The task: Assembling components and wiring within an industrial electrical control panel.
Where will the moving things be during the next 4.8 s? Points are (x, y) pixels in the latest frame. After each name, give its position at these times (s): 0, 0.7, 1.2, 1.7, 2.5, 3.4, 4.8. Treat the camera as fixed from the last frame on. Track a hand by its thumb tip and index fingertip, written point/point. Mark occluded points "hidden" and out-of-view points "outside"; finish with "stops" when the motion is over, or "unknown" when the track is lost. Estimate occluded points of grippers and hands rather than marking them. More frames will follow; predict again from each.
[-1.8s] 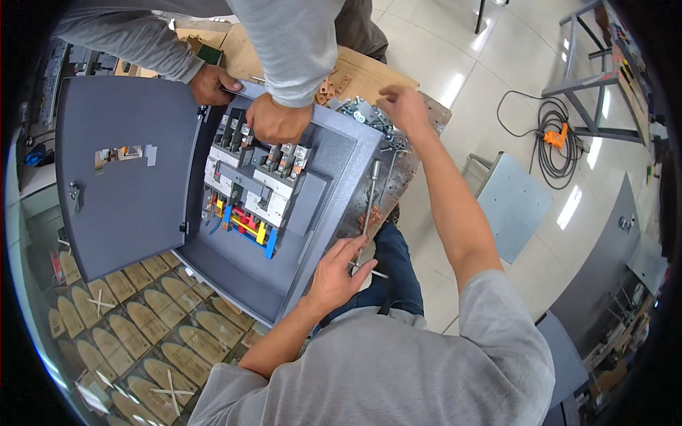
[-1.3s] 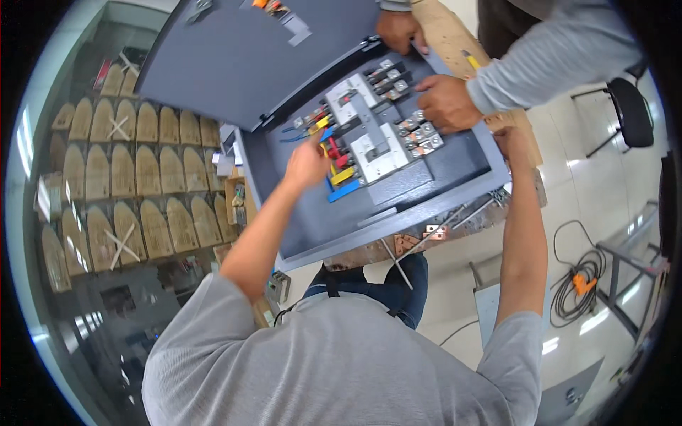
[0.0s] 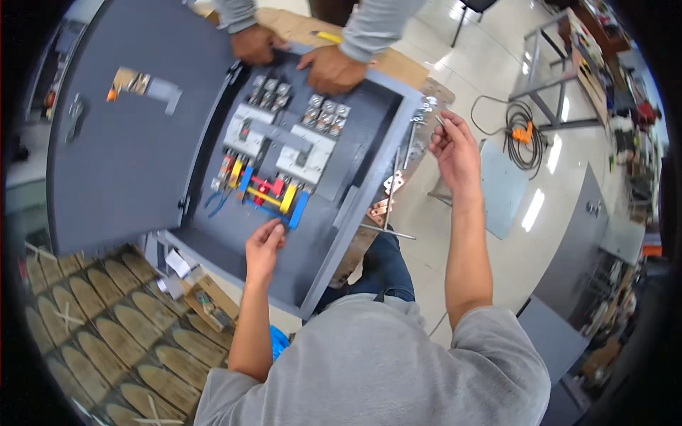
short steel bolt: (440, 121) hidden hidden (328, 199) (268, 235) (281, 236) hidden
left hand: (281, 227)/(282, 221) (322, 217)/(318, 207) (338, 198)/(331, 189) (328, 205)/(330, 191) (258, 241)/(261, 227) (277, 244)/(277, 231) (243, 173)/(246, 169)
right hand: (448, 121)/(441, 115) (399, 89)/(397, 85) (414, 75)/(413, 74) (333, 197)/(328, 194) (274, 230)/(271, 226) (284, 234)/(284, 223) (307, 230)/(310, 220)

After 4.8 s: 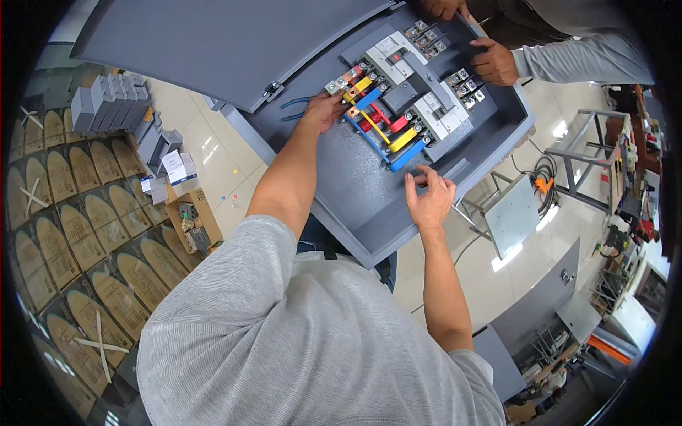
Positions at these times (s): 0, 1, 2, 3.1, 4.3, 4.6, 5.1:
right hand: (412, 177)/(421, 169) (411, 176)/(421, 166) (365, 105)/(372, 106) (352, 106)/(350, 109) (351, 99)/(343, 105) (351, 98)/(343, 105) (354, 99)/(348, 108)

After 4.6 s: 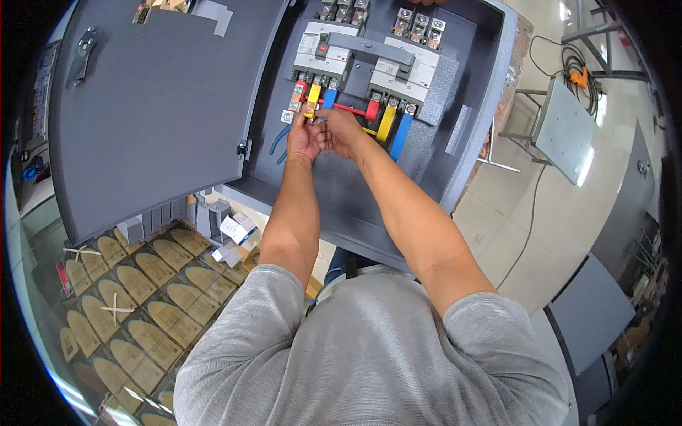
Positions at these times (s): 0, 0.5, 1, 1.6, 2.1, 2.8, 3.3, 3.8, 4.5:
left hand: (306, 104)/(315, 113) (308, 108)/(320, 105) (317, 106)/(325, 101) (313, 107)/(323, 103) (306, 107)/(323, 105) (305, 114)/(318, 113) (306, 103)/(318, 116) (291, 109)/(298, 100) (296, 110)/(308, 102)
right hand: (317, 112)/(312, 123) (321, 111)/(320, 123) (329, 106)/(325, 119) (325, 109)/(326, 118) (325, 112)/(322, 117) (319, 110)/(313, 115) (321, 107)/(314, 113) (511, 149)/(512, 143) (512, 138)/(510, 134)

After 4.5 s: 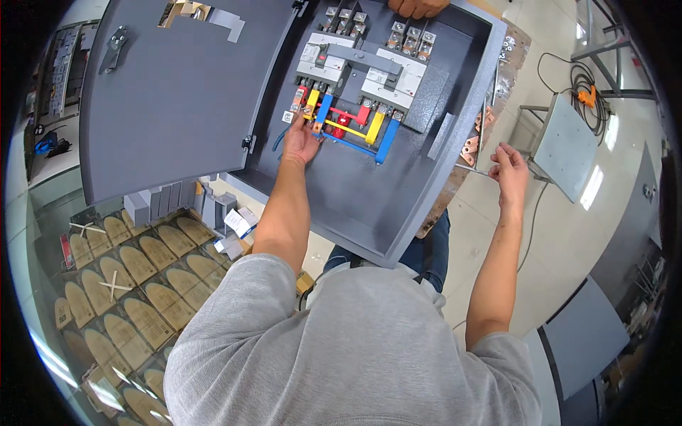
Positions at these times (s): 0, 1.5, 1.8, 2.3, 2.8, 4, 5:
left hand: (301, 112)/(311, 106) (301, 144)/(298, 143) (379, 211)/(360, 192) (448, 262)/(439, 242) (488, 225)/(476, 216) (569, 358)/(539, 385) (525, 72)/(514, 63)
right hand: (500, 148)/(500, 144) (508, 173)/(509, 169) (505, 160)/(510, 152) (526, 153)/(531, 141) (488, 51)/(489, 37) outside outside

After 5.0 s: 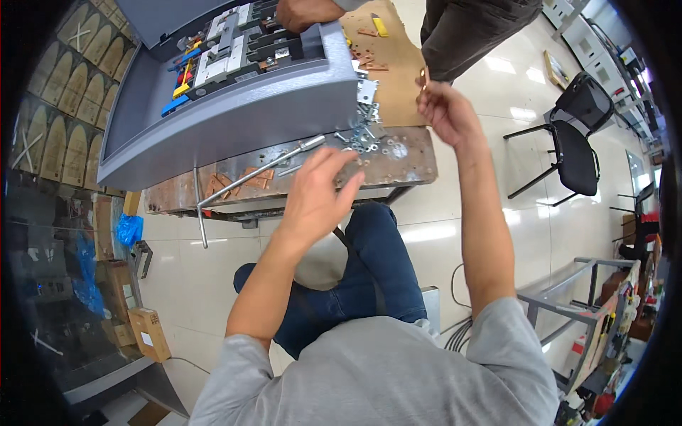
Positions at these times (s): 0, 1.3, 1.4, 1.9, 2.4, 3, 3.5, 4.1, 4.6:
small copper plate: (423, 79) (388, 159) stops
silver terminal lug: hidden (285, 237) (285, 224) (312, 220) (300, 244) (292, 251) (292, 269) (274, 267) (279, 262)
left hand: (361, 181)/(358, 159) (293, 246)/(282, 224) (292, 233)/(285, 211) (302, 220)/(312, 205) (291, 240)/(302, 227) (313, 244)/(318, 235) (312, 257)/(313, 247) (294, 254)/(295, 246) (300, 249)/(301, 239)
right hand: (431, 82)/(419, 84) (373, 118)/(372, 106) (374, 115)/(375, 104) (384, 105)/(389, 101) (388, 103)/(391, 98) (380, 142)/(377, 141) (326, 248)/(321, 240) (325, 242)/(318, 232) (328, 246)/(322, 234)

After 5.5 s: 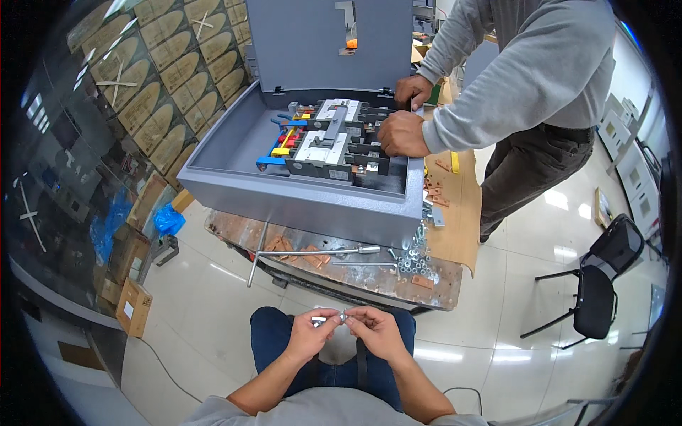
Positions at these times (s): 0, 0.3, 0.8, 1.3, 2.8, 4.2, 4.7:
silver terminal lug: (319, 321) (320, 320) (310, 318) (308, 336) (273, 324) (292, 319) (336, 341)
short steel bolt: (346, 316) (354, 312) (347, 315) (340, 331) (393, 336) (381, 327) hidden
left hand: (339, 317)/(341, 314) (341, 318)/(343, 315) (332, 314)/(333, 308) (327, 333)/(327, 324) (287, 325)/(285, 324) (298, 330)/(297, 314) (326, 350)/(334, 332)
right hand: (350, 322)/(347, 312) (355, 321)/(355, 307) (350, 323)/(350, 311) (340, 339)/(344, 325) (389, 337)/(392, 332) (380, 332)/(384, 328) (360, 333)/(353, 329)

